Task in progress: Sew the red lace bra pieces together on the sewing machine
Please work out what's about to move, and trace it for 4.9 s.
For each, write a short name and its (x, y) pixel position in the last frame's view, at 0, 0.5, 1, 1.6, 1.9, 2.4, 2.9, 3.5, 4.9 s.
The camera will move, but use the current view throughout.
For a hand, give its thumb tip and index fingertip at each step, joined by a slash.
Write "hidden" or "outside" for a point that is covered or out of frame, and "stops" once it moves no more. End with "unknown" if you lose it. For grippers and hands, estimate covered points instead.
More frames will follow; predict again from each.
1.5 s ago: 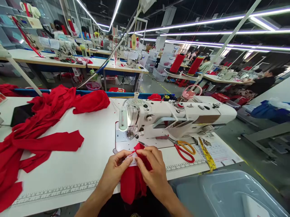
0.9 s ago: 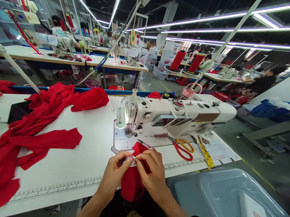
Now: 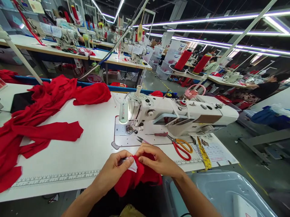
red lace bra: (137, 173) (132, 174) (135, 175) (136, 176) (139, 175) (140, 175) (142, 178) (145, 176) (140, 180)
white backing paper scrap: (131, 165) (133, 162) (135, 164) (136, 166) (135, 165) (134, 165) (137, 168) (131, 164) (127, 170)
left hand: (136, 156)/(134, 165) (135, 154)/(138, 159) (140, 159)/(140, 163) (139, 158)/(137, 165) (136, 159)/(133, 161) (133, 160)/(131, 163) (135, 161)/(134, 169) (138, 161)/(133, 155) (125, 167)/(124, 176)
right hand: (138, 157)/(134, 158) (136, 165)/(136, 160) (143, 160)/(141, 165) (142, 161)/(138, 158) (139, 162)/(138, 162) (137, 162)/(138, 163) (138, 165)/(139, 166) (136, 162)/(137, 163) (142, 178)/(146, 176)

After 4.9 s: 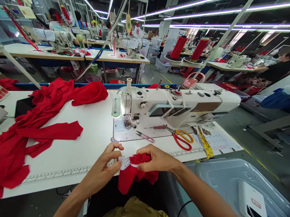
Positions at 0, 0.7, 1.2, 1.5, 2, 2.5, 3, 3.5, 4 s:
red lace bra: (137, 170) (132, 169) (131, 164) (137, 162) (118, 143) (120, 153) (120, 151) stops
white backing paper scrap: (124, 162) (117, 153) (116, 146) (61, 131) (50, 130) stops
left hand: (122, 159)/(121, 167) (127, 152)/(125, 149) (116, 144)/(114, 156) (78, 136)/(68, 135) (103, 136)/(107, 136) (120, 145)/(122, 134) (122, 139)/(120, 143) (123, 139)/(123, 143) (121, 137)/(121, 141)
right hand: (139, 169)/(143, 166) (135, 162)/(141, 159) (136, 155)/(136, 153) (140, 153)/(142, 151) (128, 144)/(131, 140) (132, 144)/(130, 145) (127, 141)/(124, 136) (129, 141)/(124, 143) (126, 143)/(123, 137)

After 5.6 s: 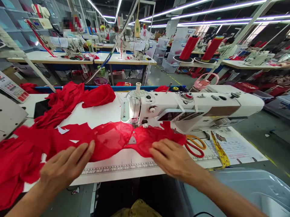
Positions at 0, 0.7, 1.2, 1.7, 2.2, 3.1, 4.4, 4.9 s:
red lace bra: (127, 139) (120, 146) (120, 146) (120, 145) (121, 146) (121, 146) (108, 157) (135, 159)
right hand: (156, 155)/(152, 151) (135, 157)/(130, 157) (134, 157)/(129, 157) (135, 158)/(131, 158) (138, 158)/(135, 156) (146, 161)/(140, 157) (127, 161)/(130, 161) (148, 157)/(146, 157)

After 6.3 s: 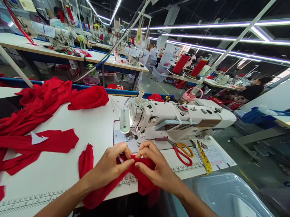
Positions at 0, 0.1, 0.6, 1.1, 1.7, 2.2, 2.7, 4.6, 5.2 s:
red lace bra: (128, 171) (128, 170) (122, 174) (121, 174) (122, 175) (124, 176) (125, 181) (111, 153) (112, 155)
left hand: (132, 158)/(130, 161) (131, 158)/(131, 158) (130, 158)/(132, 159) (129, 158)/(132, 162) (129, 160)/(132, 163) (131, 164)/(131, 166) (130, 166)/(128, 171) (121, 143)/(123, 146) unknown
right hand: (139, 162)/(138, 161) (139, 161)/(137, 161) (139, 159)/(135, 162) (137, 158)/(137, 161) (137, 158)/(138, 161) (137, 162)/(137, 164) (135, 165)/(131, 167) (127, 147)/(125, 146) (128, 147)/(126, 146)

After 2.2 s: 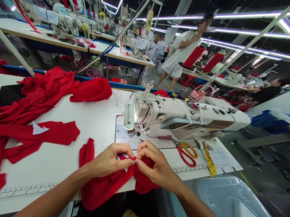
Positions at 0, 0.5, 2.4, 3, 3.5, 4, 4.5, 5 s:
red lace bra: (125, 174) (126, 180) (112, 148) (114, 151) (113, 154) (114, 153) (102, 142) (103, 134)
left hand: (133, 162)/(133, 164) (133, 164)/(129, 169) (123, 139)/(125, 142) unknown
right hand: (139, 160)/(139, 162) (137, 164)/(133, 166) (129, 143)/(127, 142) (130, 143)/(128, 142) (130, 144)/(127, 142) (129, 144)/(127, 139) (128, 147)/(128, 138) (129, 142)/(130, 134)

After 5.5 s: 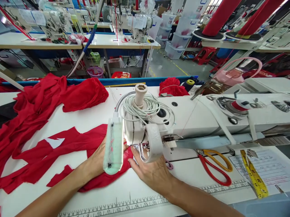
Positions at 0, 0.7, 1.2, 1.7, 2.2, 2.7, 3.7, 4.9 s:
red lace bra: (95, 149) (95, 147) (94, 147) (93, 146) (92, 147) (89, 156) (91, 160) (94, 153)
left hand: (120, 153)/(128, 146) (117, 155)/(122, 146) unknown
right hand: (131, 159)/(129, 152) (133, 158)/(132, 154) (153, 145)/(148, 151) (153, 146)/(147, 150) (150, 147)/(149, 156) (147, 147)/(146, 151) (140, 155)/(140, 160) (142, 163)/(134, 162)

